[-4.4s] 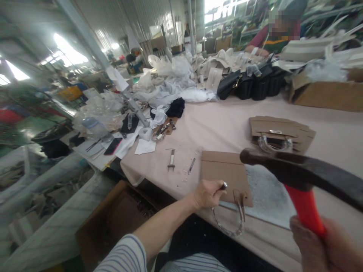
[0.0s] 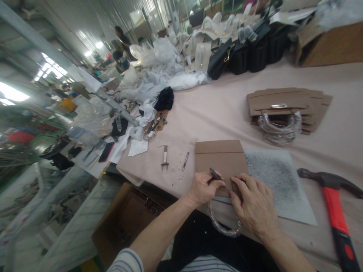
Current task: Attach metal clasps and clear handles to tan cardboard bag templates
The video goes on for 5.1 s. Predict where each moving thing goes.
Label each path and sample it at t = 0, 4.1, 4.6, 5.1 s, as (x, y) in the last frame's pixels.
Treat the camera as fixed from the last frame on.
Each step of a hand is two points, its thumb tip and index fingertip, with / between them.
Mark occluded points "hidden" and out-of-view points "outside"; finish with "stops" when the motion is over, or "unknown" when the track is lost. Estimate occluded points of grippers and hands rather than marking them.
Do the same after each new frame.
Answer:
red-handled claw hammer: (332, 201) (301, 184) (299, 179) (298, 175)
flat dark metal punch: (216, 175) (223, 181) (220, 186) (222, 182)
left hand: (224, 181)/(223, 181) (229, 186)/(225, 185) stops
right hand: (234, 189)/(233, 180) (294, 222)/(312, 233) unknown

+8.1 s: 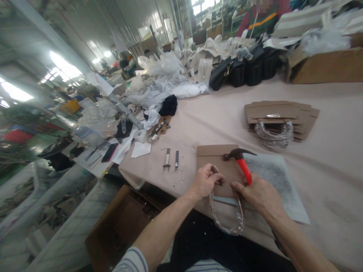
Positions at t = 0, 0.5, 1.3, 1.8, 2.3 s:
red-handled claw hammer: (244, 169) (245, 169) (278, 183) (267, 186) (277, 179)
thin metal punch: (216, 173) (219, 176) (219, 181) stops
left hand: (223, 174)/(218, 174) (223, 180)/(224, 181) (225, 184)/(227, 185) stops
right hand: (235, 182)/(245, 184) (235, 180)/(245, 184) (273, 205)/(284, 215) (269, 204)/(283, 216) (262, 184)/(274, 195)

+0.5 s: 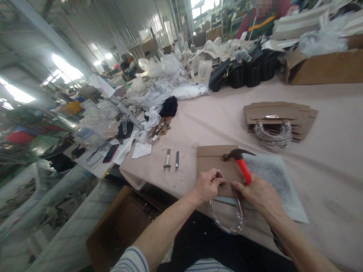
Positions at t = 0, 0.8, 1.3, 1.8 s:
red-handled claw hammer: (244, 169) (275, 182) (265, 186) (276, 179)
right hand: (235, 180)/(244, 184) (270, 203)/(281, 213) (266, 203)/(281, 215) (261, 183)/(272, 195)

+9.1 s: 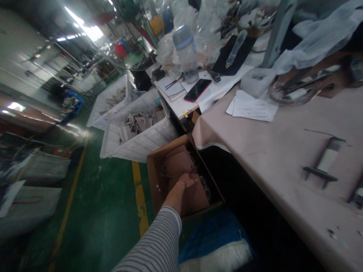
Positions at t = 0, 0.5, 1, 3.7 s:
left hand: (196, 181)/(191, 178) (201, 196)/(202, 193) outside outside

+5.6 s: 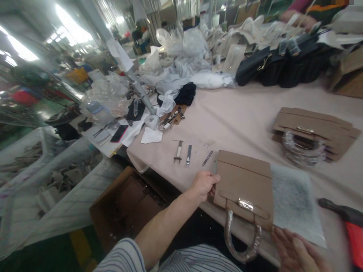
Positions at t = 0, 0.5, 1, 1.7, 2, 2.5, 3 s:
two-pronged metal punch: (179, 152) (179, 152) (179, 149) (222, 184) (223, 190) (219, 190) (213, 200)
tan bag panel with handle: (244, 187) (254, 190) (250, 195) (253, 199) (261, 205) (259, 204) (257, 204)
left hand: (220, 176)/(217, 181) (226, 186)/(225, 190) (185, 143)/(182, 145) (233, 192)/(227, 188) (236, 196)/(231, 195) (229, 195)/(222, 188) (222, 193)/(217, 191)

